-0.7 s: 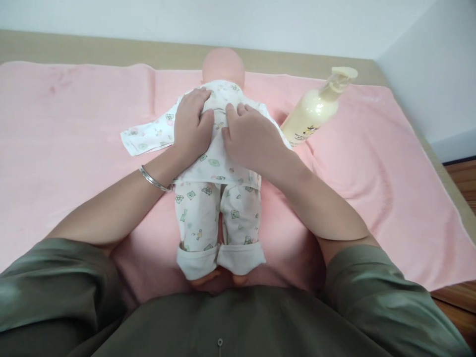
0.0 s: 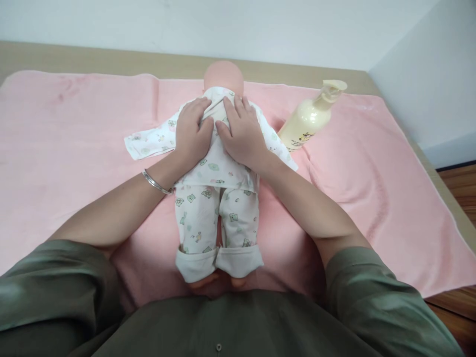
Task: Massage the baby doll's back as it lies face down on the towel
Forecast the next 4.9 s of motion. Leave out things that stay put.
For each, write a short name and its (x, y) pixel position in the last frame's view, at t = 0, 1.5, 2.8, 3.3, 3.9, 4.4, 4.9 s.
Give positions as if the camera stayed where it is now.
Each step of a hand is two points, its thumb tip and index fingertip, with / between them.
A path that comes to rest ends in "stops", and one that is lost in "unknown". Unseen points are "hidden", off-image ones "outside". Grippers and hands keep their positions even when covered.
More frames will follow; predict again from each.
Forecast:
left hand: (217, 116)/(214, 104) (292, 58)/(339, 72) (214, 59)/(294, 85) unknown
right hand: (219, 125)/(224, 101) (306, 55)/(289, 91) unknown

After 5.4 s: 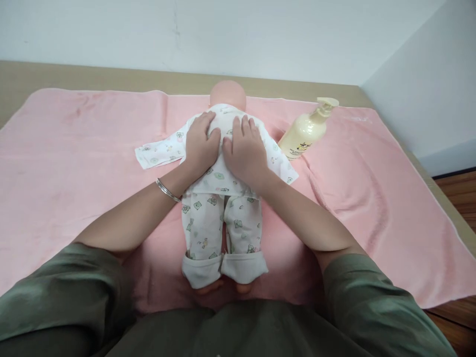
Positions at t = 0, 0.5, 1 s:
left hand: (219, 131)/(222, 117) (226, 138)/(225, 121) (220, 128)/(220, 116)
right hand: (224, 141)/(229, 119) (231, 131)/(234, 112) (220, 140)/(212, 118)

